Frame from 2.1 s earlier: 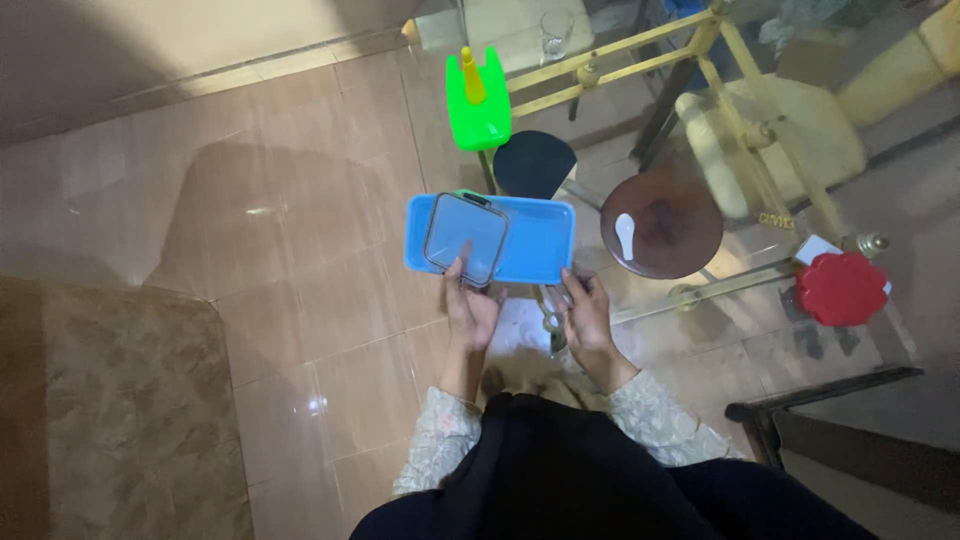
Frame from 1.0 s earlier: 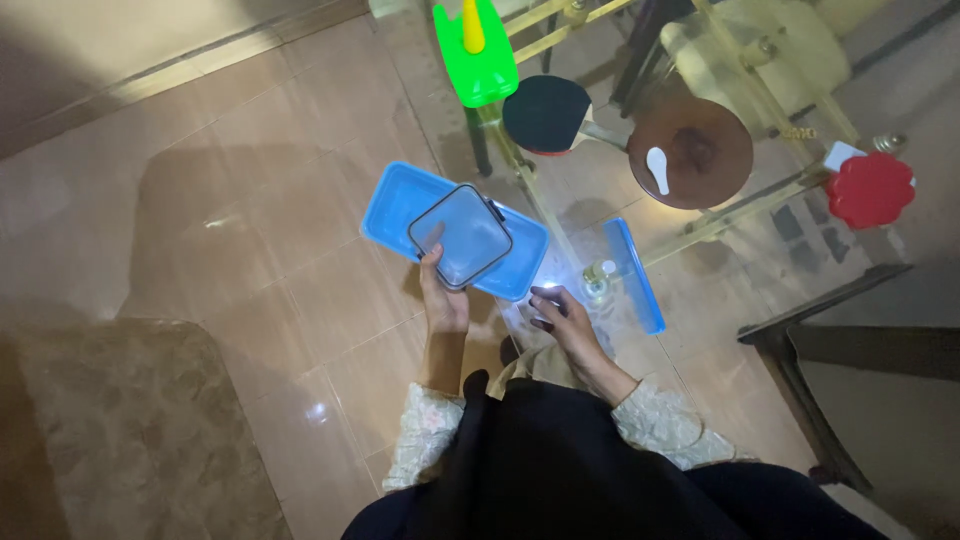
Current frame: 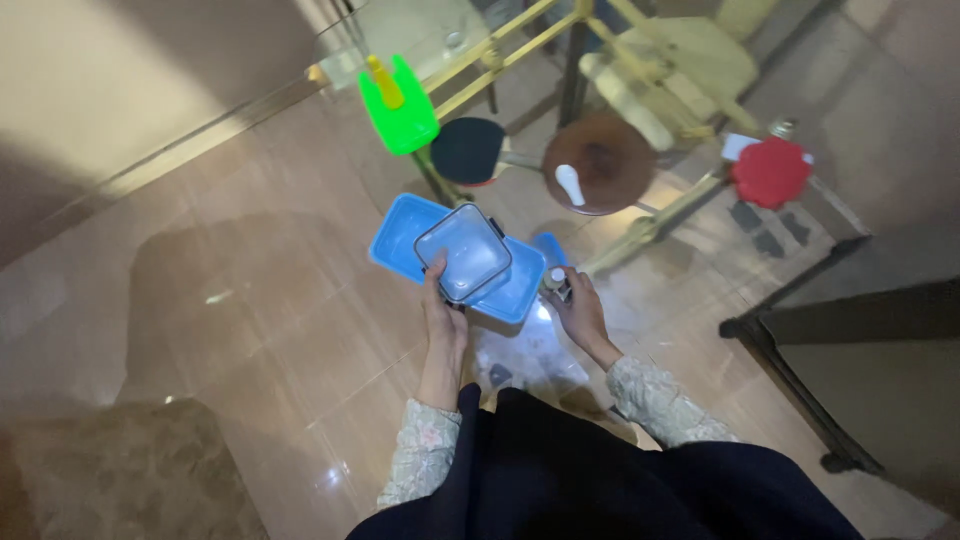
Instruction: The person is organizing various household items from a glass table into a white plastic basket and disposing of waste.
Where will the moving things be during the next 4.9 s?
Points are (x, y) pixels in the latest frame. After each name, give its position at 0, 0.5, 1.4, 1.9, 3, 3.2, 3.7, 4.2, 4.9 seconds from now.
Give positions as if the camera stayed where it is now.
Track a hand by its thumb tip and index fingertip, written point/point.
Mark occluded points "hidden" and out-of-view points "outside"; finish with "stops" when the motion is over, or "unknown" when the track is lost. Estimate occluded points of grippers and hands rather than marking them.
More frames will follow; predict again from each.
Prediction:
blue plastic box with clear square lid: (458, 258) (626, 215) outside outside outside outside outside outside (812, 222)
small bottle with yellow label: (555, 282) (797, 272) outside hidden hidden hidden hidden hidden hidden
left hand: (437, 263)/(444, 248) (620, 209)/(612, 199) outside outside outside outside outside outside (812, 204)/(794, 189)
right hand: (546, 296)/(553, 269) (728, 279)/(754, 258) outside unknown

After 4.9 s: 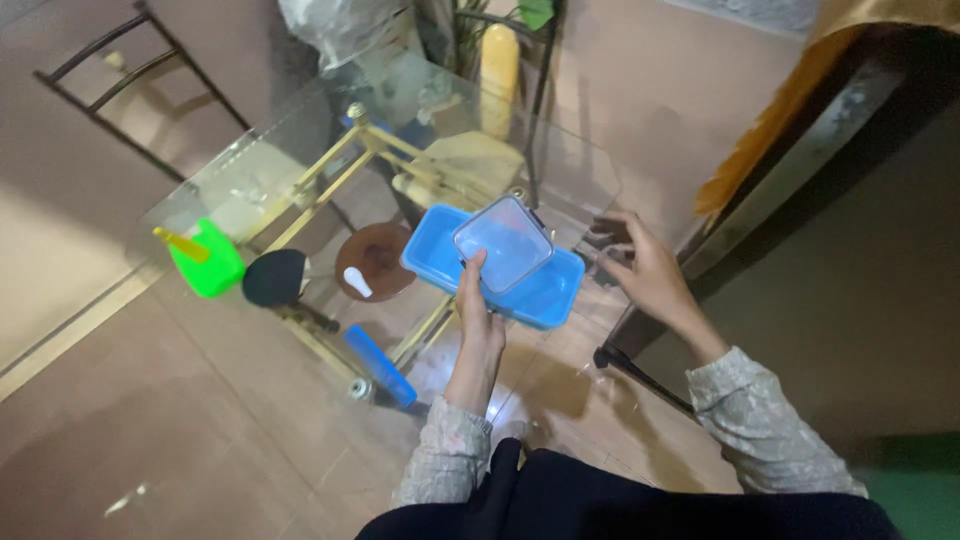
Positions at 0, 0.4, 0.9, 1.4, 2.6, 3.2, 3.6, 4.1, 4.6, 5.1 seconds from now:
blue plastic box with clear square lid: (494, 264) (447, 323) (360, 394) (302, 433) (299, 448) (369, 394) (379, 375) (372, 376) (350, 423) (330, 418)
red flower-shaped container: (480, 244) (480, 244) (480, 244) (480, 244) (480, 244) (470, 261) (463, 261) (435, 271) (339, 277) (305, 296)
left hand: (477, 255)/(481, 245) (428, 320)/(431, 311) (336, 400)/(345, 387) (273, 443)/(288, 429) (268, 457)/(289, 445) (342, 399)/(361, 396) (356, 380)/(367, 377) (350, 381)/(358, 381) (324, 432)/(342, 433) (304, 432)/(316, 429)
right hand: (591, 256)/(600, 218) (535, 301)/(535, 270) (453, 348)/(446, 322) (397, 375)/(392, 351) (435, 381)/(440, 363) (500, 289)/(514, 259) (498, 287)/(507, 243) (484, 290)/(486, 276) (393, 294)/(400, 273) (408, 296)/(408, 279)

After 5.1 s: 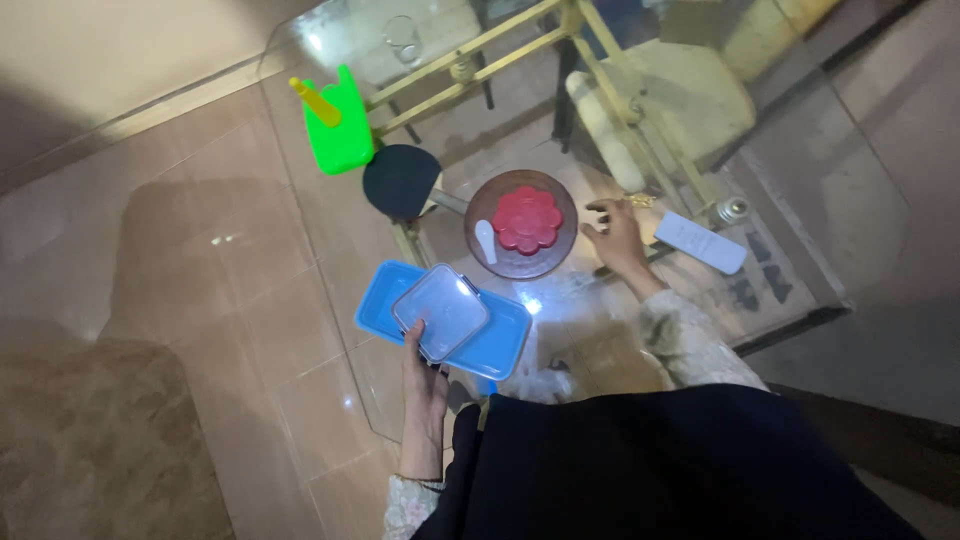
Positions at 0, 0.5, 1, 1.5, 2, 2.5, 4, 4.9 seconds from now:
blue plastic box with clear square lid: (442, 320) (462, 310) (461, 314) (431, 327) (412, 338) (411, 338) (412, 330) (420, 330)
red flower-shaped container: (526, 219) (526, 219) (526, 219) (526, 219) (526, 219) (526, 219) (526, 219) (539, 234)
white remote control: (701, 241) (675, 238) (633, 245) (529, 220) (503, 226) (491, 227) (516, 224) (534, 229)
round brown plate: (521, 224) (521, 224) (521, 224) (521, 224) (521, 224) (521, 224) (521, 224) (539, 234)
small white spoon: (485, 240) (485, 240) (485, 240) (485, 240) (485, 240) (485, 240) (485, 240) (504, 248)
left hand: (417, 327)/(424, 316) (435, 315)/(444, 306) (434, 319)/(442, 312) (408, 334)/(415, 326) (391, 346)/(400, 338) (389, 347)/(398, 338) (392, 337)/(403, 331) (400, 332)/(414, 319)
right hand: (579, 228)/(589, 206) (678, 266)/(696, 227) (657, 243)/(641, 239) (564, 211)/(553, 212) (543, 216)/(546, 206) (528, 244)/(542, 200) (519, 257)/(533, 244) (588, 261)/(598, 241)

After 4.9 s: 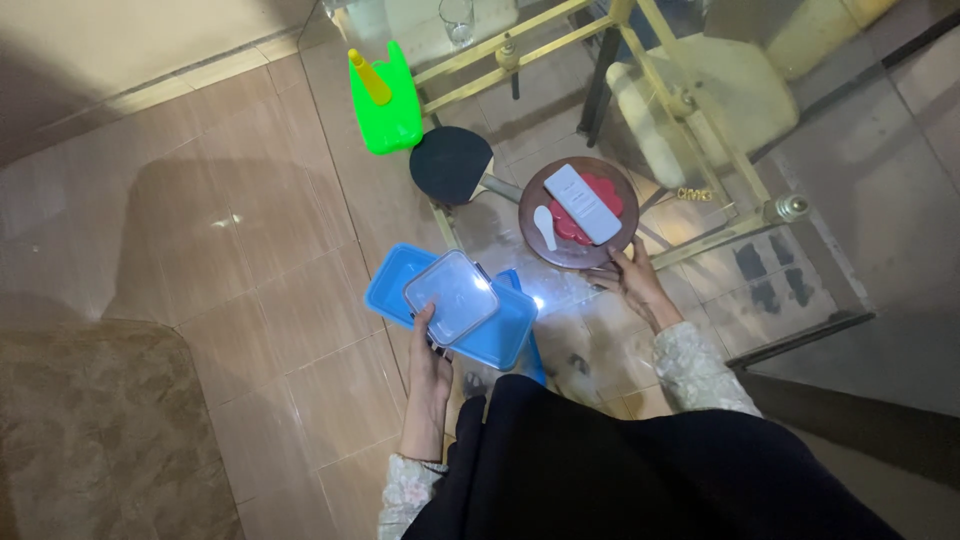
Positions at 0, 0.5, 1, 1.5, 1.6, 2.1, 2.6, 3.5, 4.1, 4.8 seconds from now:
blue plastic box with clear square lid: (451, 306) (472, 292) (536, 258) (575, 248) (578, 246) (605, 250) (700, 340) hidden hidden hidden
red flower-shaped container: (585, 210) (600, 216) (734, 243) (872, 330) (890, 351) outside outside hidden hidden hidden
white remote control: (582, 204) (591, 207) (706, 220) (817, 289) (832, 303) outside outside hidden hidden hidden
round brown plate: (579, 213) (593, 219) (717, 241) (837, 322) (854, 339) outside outside hidden hidden hidden
small white spoon: (545, 225) (557, 234) (673, 253) (797, 326) (818, 343) outside outside hidden hidden hidden
left hand: (427, 309)/(436, 298) (450, 291)/(452, 283) (515, 238)/(516, 232) (546, 224)/(545, 219) (552, 224)/(544, 228) (582, 229)/(540, 233) outside unknown
right hand: (612, 247)/(621, 229) (621, 249)/(625, 230) (726, 277)/(739, 248) (809, 352)/(826, 323) (819, 367)/(832, 340) outside outside unknown

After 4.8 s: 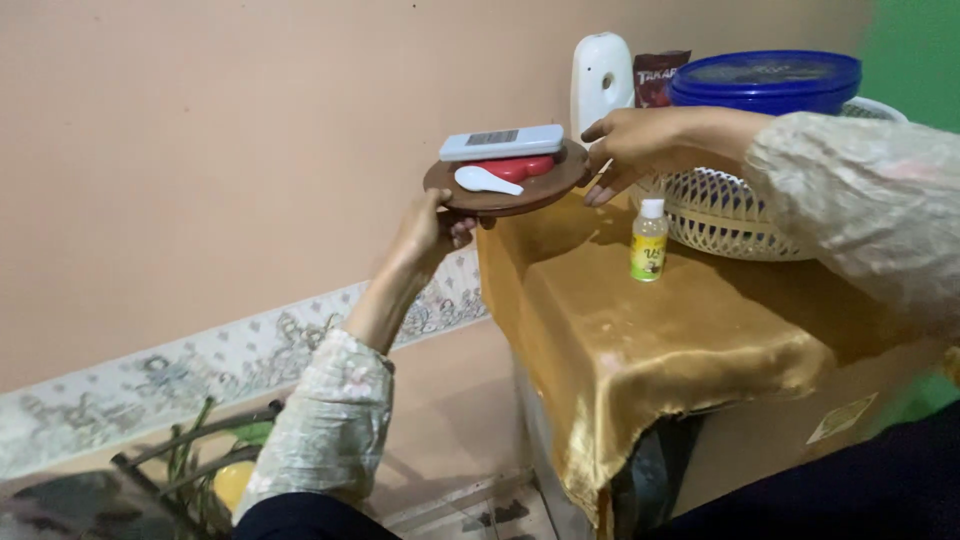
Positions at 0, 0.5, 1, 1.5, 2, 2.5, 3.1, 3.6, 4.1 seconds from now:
red flower-shaped container: (510, 166) (518, 179) (534, 186) (539, 188) (567, 180) (637, 188) (635, 202) (635, 202) (623, 202)
white remote control: (501, 143) (511, 159) (528, 170) (534, 171) (561, 160) (636, 165) (632, 179) (632, 179) (614, 180)
round brown plate: (506, 179) (483, 181) (505, 189) (525, 188) (568, 176) (642, 178) (649, 185) (682, 166) (682, 166)
small white spoon: (485, 180) (486, 186) (509, 194) (526, 194) (558, 183) (623, 180) (637, 188) stops
white plastic basket with blue tub: (765, 187) (765, 187) (765, 187) (724, 201) (800, 172) (853, 162) (863, 165) (846, 171) (834, 186)
left hand: (444, 191)/(460, 206) (477, 202)/(494, 211) (500, 211)/(515, 218) (502, 215)/(517, 219) (517, 204)/(532, 210) (574, 201)/(586, 210) (580, 221)/(558, 239) (634, 211)/(629, 151) (612, 220)/(620, 171)
right hand: (588, 158)/(581, 149) (572, 169)/(575, 143) (594, 162)/(595, 140) (766, 269)/(756, 185) (844, 235)/(836, 148) (906, 223)/(903, 141) (923, 234)/(916, 151) (910, 242)/(900, 159) (898, 255)/(879, 161)

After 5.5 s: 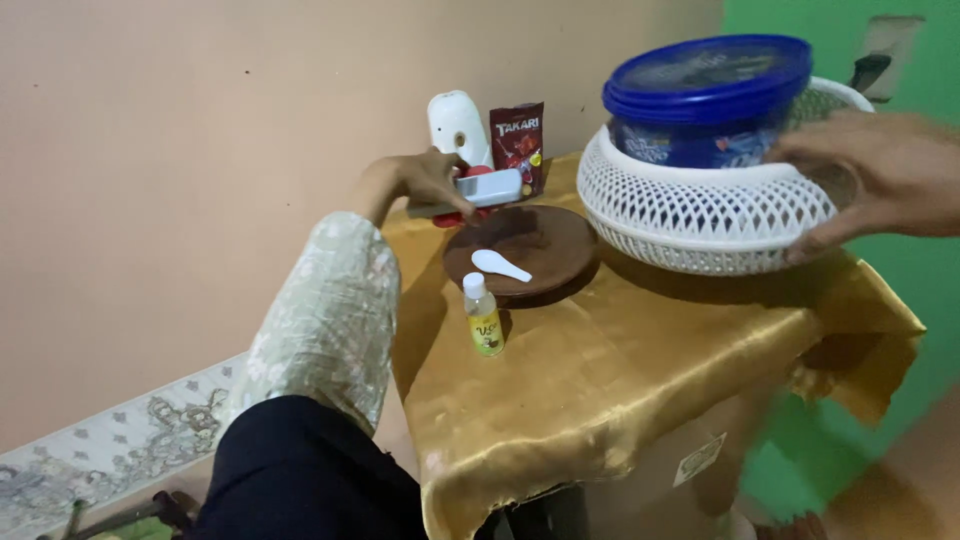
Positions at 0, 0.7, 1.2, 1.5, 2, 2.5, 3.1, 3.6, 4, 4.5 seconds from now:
small bottle with yellow label: (483, 315) (483, 315) (483, 315) (483, 315) (483, 315) (685, 276) (672, 74) hidden hidden hidden
red flower-shaped container: (462, 212) (378, 261) (374, 247) (380, 191) (394, 220) (397, 224) (401, 219) (398, 226) (397, 227) (384, 237)
white remote control: (466, 192) (384, 248) (374, 232) (373, 171) (389, 200) (392, 203) (396, 200) (393, 208) (392, 210) (378, 217)
white plastic basket with blue tub: (720, 192) (572, 198) (563, 209) (588, 205) stops
left hand: (469, 223)/(464, 176) (393, 275)/(374, 233) (384, 260)/(369, 228) (391, 206)/(378, 169) (404, 233)/(395, 206) (406, 239)/(405, 207) (407, 234)/(402, 199) (403, 242)/(398, 207) (401, 243)/(400, 205) (390, 251)/(386, 218)
right hand: (792, 260)/(771, 180) (634, 237)/(597, 157) (602, 256)/(572, 180) (585, 200)/(582, 142) (546, 272)/(541, 239) (681, 251)/(669, 228) (716, 76)/(719, 76) (589, 148)/(583, 140) (566, 150)/(569, 144) (494, 246)/(501, 233)

